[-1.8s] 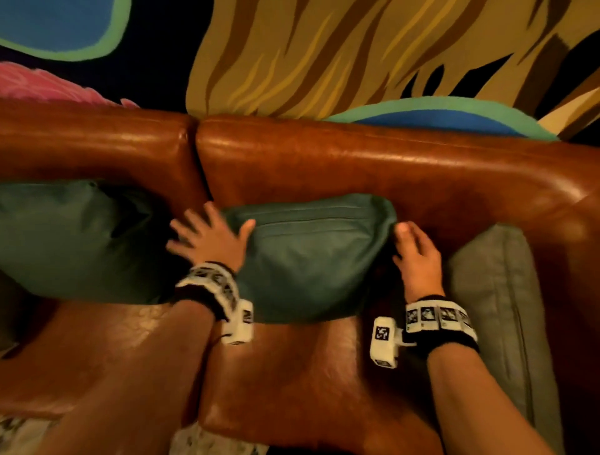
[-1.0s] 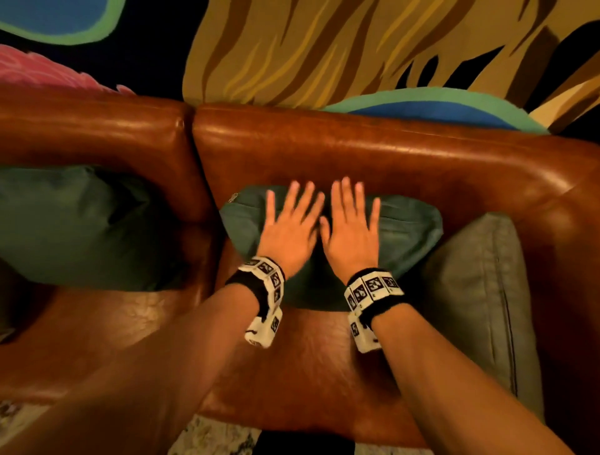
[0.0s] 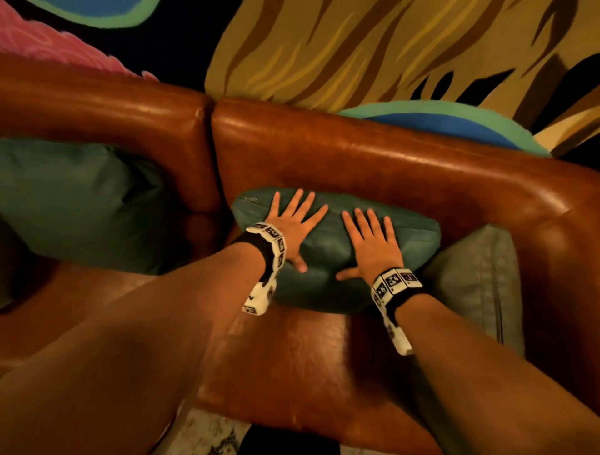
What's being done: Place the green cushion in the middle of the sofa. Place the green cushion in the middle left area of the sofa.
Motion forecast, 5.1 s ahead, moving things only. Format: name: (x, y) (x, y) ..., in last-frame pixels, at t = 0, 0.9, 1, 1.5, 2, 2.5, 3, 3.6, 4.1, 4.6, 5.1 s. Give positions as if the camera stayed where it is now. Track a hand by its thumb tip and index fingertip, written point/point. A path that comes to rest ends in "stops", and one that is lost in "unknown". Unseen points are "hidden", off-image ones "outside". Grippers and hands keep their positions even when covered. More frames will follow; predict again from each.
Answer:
green cushion: (333, 249) (167, 201) stops
green cushion: (82, 205) (44, 197) (61, 198) (54, 206) (58, 204) (52, 191) (33, 187) (21, 193) (28, 187) (22, 187) (36, 192)
left hand: (304, 272)/(322, 205) outside outside outside/(3, 173) (2, 175)/outside outside outside outside/(10, 146) (25, 175)/(34, 156) outside (29, 153)/(57, 134)
right hand: (335, 277)/(347, 210) (138, 171)/(141, 170) (146, 176)/(154, 182) (143, 180)/(155, 185) (143, 192)/(156, 197) (151, 172)/(150, 171) (134, 174)/(161, 176) (36, 180)/(57, 151) (74, 179)/(77, 161) (91, 185)/(121, 170) (130, 184)/(139, 171)

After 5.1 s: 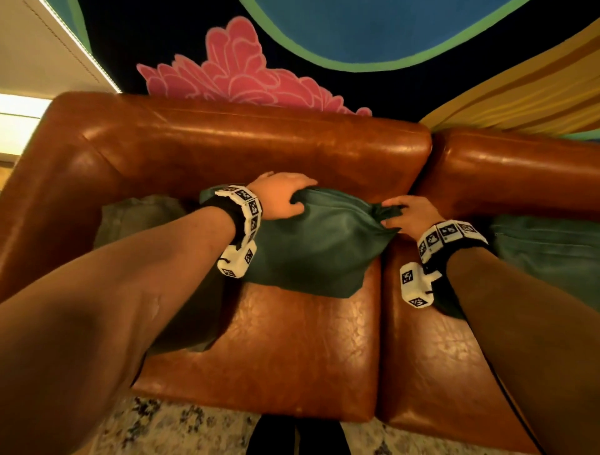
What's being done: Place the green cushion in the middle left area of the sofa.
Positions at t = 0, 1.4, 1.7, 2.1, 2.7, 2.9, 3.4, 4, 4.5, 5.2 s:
green cushion: (305, 242) (314, 245) (311, 241) (308, 231) (313, 232) (326, 238) (319, 239) (324, 243) (333, 237) (317, 255)
left hand: (299, 205)/(313, 182) (328, 218)/(329, 192) (349, 211)/(341, 176) (358, 176)/(347, 172) (374, 183)/(358, 177) (387, 209)/(382, 176) (268, 208)/(259, 189) (254, 174)/(258, 175) (261, 275)/(256, 284) (260, 193)/(246, 211)
right hand: (381, 226)/(381, 211) (332, 210)/(328, 194) (375, 237)/(376, 238) (390, 261)/(392, 259) (368, 282)/(367, 287) (360, 298)/(365, 295) (307, 197)/(312, 184) (295, 200)/(300, 196) (313, 197)/(332, 190) (377, 220)/(405, 233)

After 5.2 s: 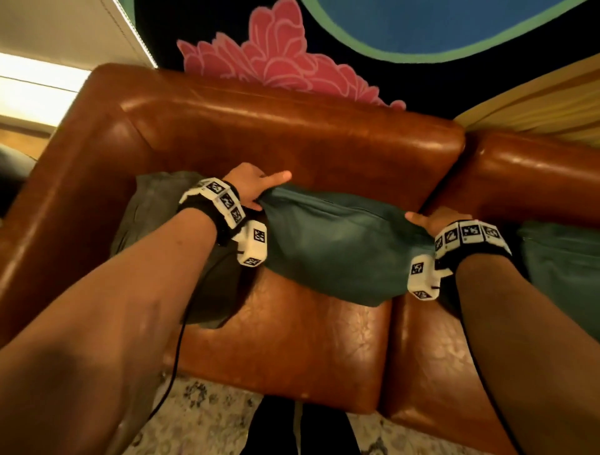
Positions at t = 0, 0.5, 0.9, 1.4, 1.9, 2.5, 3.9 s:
green cushion: (339, 244) (333, 231) (342, 227) (333, 245) (340, 226) (336, 228) (328, 223)
left hand: (292, 176)/(273, 193) (276, 180)/(257, 167) (307, 196)/(290, 165) (281, 170)/(260, 172) (266, 150)/(244, 145) (325, 215)/(326, 188) (244, 175)/(229, 178)
right hand: (403, 216)/(429, 232) (405, 188)/(417, 182) (393, 206)/(435, 191) (426, 192)/(439, 192) (442, 203)/(464, 202) (352, 228)/(366, 201) (427, 198)/(430, 202)

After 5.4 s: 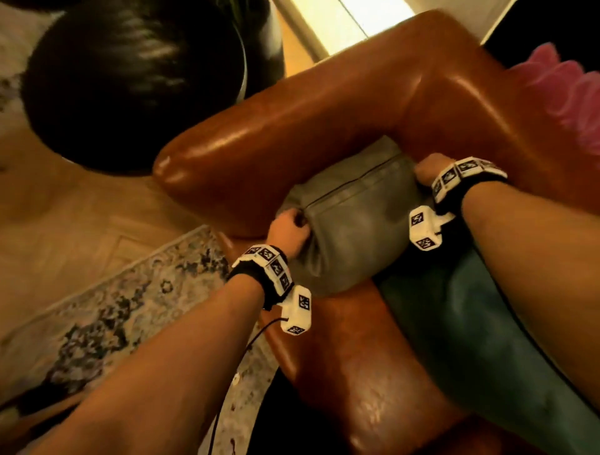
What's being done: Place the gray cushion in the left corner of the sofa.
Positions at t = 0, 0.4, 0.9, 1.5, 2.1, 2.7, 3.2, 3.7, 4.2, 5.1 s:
gray cushion: (354, 218) (345, 209) (345, 215) (347, 214) (357, 223) (351, 228) (349, 233) (337, 228) (323, 191) (325, 196)
left hand: (303, 224)/(304, 217) (296, 213)/(296, 210) (294, 207)/(275, 202) (264, 214)/(260, 203) (260, 218)/(246, 203) (268, 202)/(265, 224) (252, 208)/(251, 221) (252, 228)/(253, 232) (311, 173)/(301, 174) (311, 135)/(293, 159)
right hand: (408, 168)/(421, 174) (401, 168)/(404, 177) (395, 184)/(398, 179) (435, 142)/(436, 150) (441, 161)/(451, 164) (438, 161)/(456, 151) (450, 166)/(461, 174) (323, 200)/(339, 157) (408, 148)/(424, 150) (394, 194)/(405, 205)

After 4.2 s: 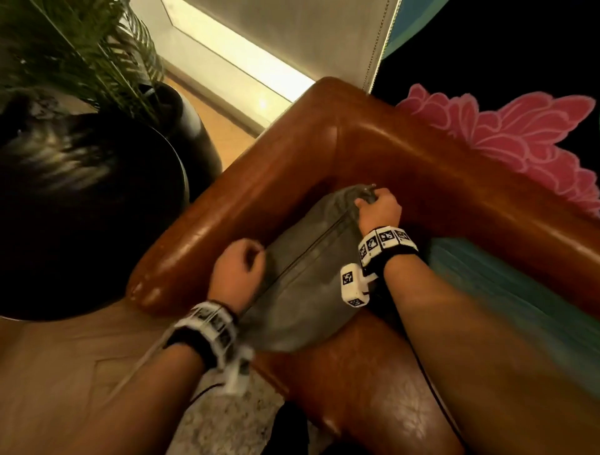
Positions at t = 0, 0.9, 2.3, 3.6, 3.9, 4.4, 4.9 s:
gray cushion: (305, 277) (305, 279) (314, 279) (322, 260) (320, 262) (340, 258) (328, 273)
left hand: (282, 250)/(272, 253) (270, 219)/(263, 248) (267, 211)/(269, 235) (261, 207)/(259, 230) (258, 218)/(260, 226) (317, 220)/(305, 219) (270, 275)/(252, 291)
right hand: (351, 197)/(363, 192) (353, 229)/(365, 233) (367, 247)/(375, 247) (369, 191)/(384, 202) (375, 206)/(379, 202) (366, 171)/(367, 178) (387, 191)/(403, 189)

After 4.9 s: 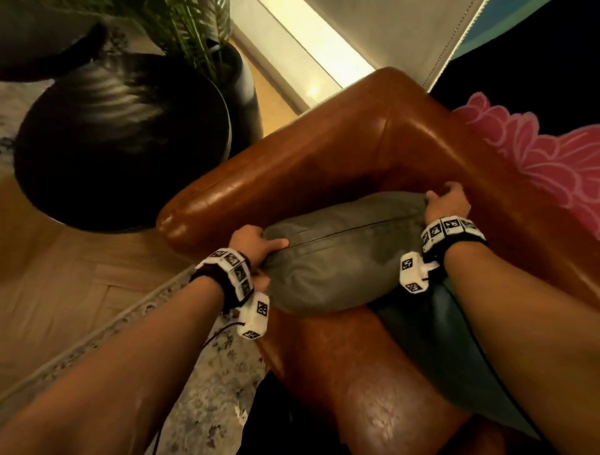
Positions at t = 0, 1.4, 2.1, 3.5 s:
gray cushion: (342, 253) (335, 284) (359, 259) (347, 248)
left hand: (288, 240)/(267, 251) (284, 301)/(267, 270) (337, 251)/(314, 234) (334, 293)/(340, 233)
right hand: (421, 190)/(437, 192) (401, 228)/(407, 223) (345, 248)/(366, 224) (346, 222)/(362, 203)

